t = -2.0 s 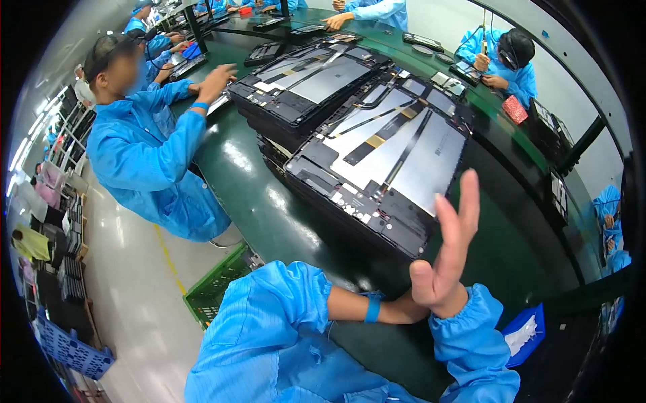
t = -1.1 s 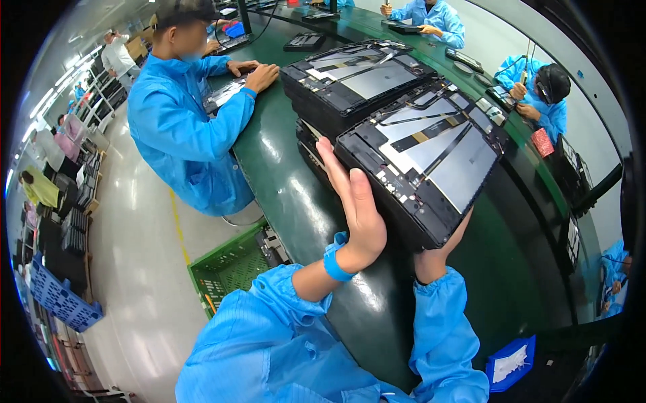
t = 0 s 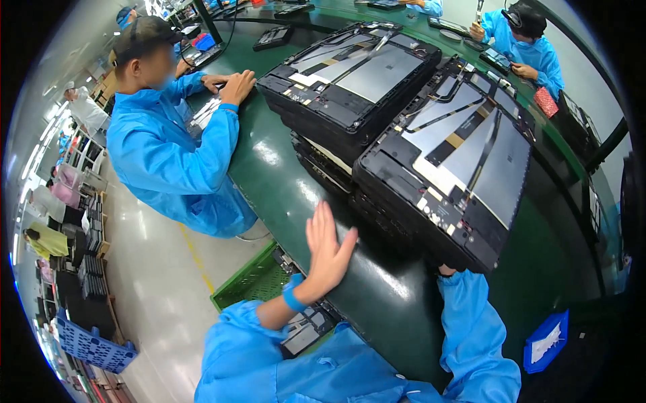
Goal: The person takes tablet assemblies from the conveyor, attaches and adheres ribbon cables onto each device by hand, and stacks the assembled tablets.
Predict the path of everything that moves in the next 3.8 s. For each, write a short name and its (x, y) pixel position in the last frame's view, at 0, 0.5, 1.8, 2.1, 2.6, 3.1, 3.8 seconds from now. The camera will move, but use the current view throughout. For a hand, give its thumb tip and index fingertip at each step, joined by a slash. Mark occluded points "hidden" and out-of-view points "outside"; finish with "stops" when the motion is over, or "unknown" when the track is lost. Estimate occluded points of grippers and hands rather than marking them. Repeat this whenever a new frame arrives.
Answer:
stack of black tablet assemblies: (444, 171) (394, 144) (440, 127) stops
left hand: (353, 231)/(326, 203) (356, 242)/(332, 207) (485, 370)/(493, 380) unknown
right hand: (470, 198)/(452, 183) (438, 168)/(415, 155) (422, 314)/(416, 306) (390, 340)/(387, 325) (391, 368)/(388, 353) unknown

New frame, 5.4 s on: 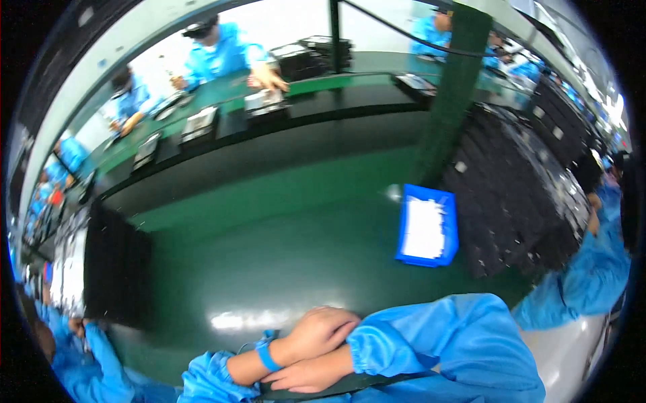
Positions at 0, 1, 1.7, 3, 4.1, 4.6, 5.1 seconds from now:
left hand: (353, 328)/(357, 323) (365, 321)/(369, 317) (366, 321)/(368, 319) unknown
right hand: (293, 394)/(274, 393) (303, 387)/(285, 386) stops

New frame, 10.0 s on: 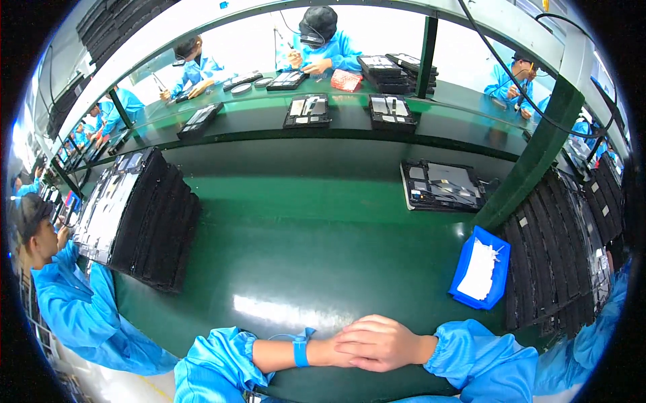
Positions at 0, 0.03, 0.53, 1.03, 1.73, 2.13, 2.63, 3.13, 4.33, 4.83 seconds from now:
tablet assembly with ribbon cables: (442, 186) (442, 186) (442, 186) (442, 186) (442, 186) (401, 186) (395, 190) (381, 176) (350, 319) (350, 315)
white adhesive backing strip: hidden hidden hidden hidden hidden hidden hidden hidden (346, 351) (339, 386)
left hand: (379, 346)/(387, 334) (380, 346)/(388, 334) (379, 352)/(389, 339) (375, 358)/(389, 345) (391, 351)/(395, 348) (391, 354)/(394, 350) (391, 349)/(395, 346) (363, 295)/(352, 266) (339, 344)/(340, 342) (327, 376)/(335, 376)
right hand: (352, 359)/(338, 349) (352, 359)/(337, 349) (351, 359)/(337, 348) (351, 359)/(338, 348) (330, 211)/(328, 198) (393, 168)/(405, 165) (396, 174)/(402, 159) (406, 149)/(406, 148) (387, 329)/(385, 308) (346, 362)/(351, 358)

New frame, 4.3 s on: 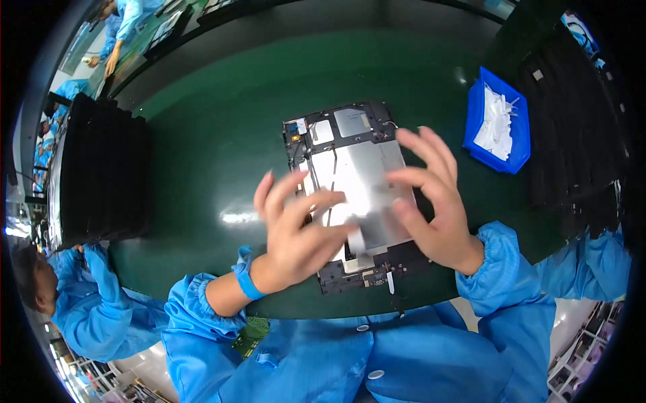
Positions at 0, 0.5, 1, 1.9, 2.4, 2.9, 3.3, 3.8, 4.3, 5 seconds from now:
white adhesive backing strip: (356, 240) (357, 292) (514, 119) hidden hidden hidden hidden hidden hidden hidden
white adhesive backing strip: hidden hidden hidden hidden hidden (390, 270) (390, 254) (471, 148) hidden hidden
left hand: (346, 232)/(345, 229) (339, 280)/(350, 278) (352, 218)/(341, 216) (347, 203)/(339, 177) (348, 237)/(359, 229) (377, 282)/(396, 282) (375, 273)/(394, 271) (383, 275)/(391, 274) (370, 210)/(371, 207) unknown
right hand: (404, 200)/(396, 170) (360, 256)/(364, 249) (522, 116)/(523, 121) (381, 255)/(369, 231) (398, 279)/(392, 272) (398, 263)/(395, 257) (396, 261)/(397, 249) (480, 149)/(486, 148) (414, 242)/(411, 236) (399, 260)/(397, 256)

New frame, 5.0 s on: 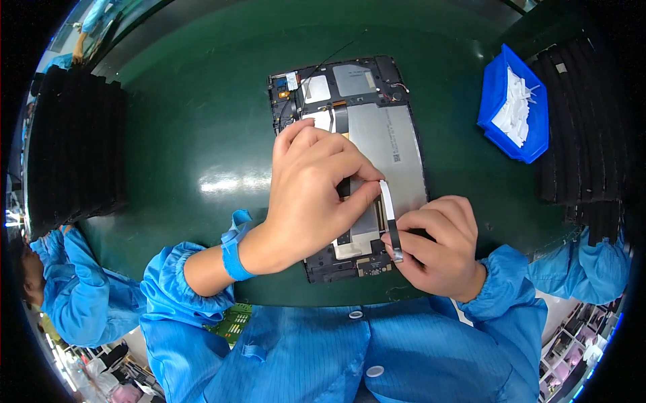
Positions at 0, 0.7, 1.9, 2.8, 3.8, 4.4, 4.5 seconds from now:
tablet assembly with ribbon cables: (348, 169) (349, 167) (351, 163) (351, 147) (158, 129) stops
right hand: (397, 244)/(396, 240) (396, 245)/(395, 239) (390, 260)/(391, 245) (440, 154)/(432, 129) (404, 190)/(394, 165) (372, 249)/(359, 225) (373, 250)/(360, 227)

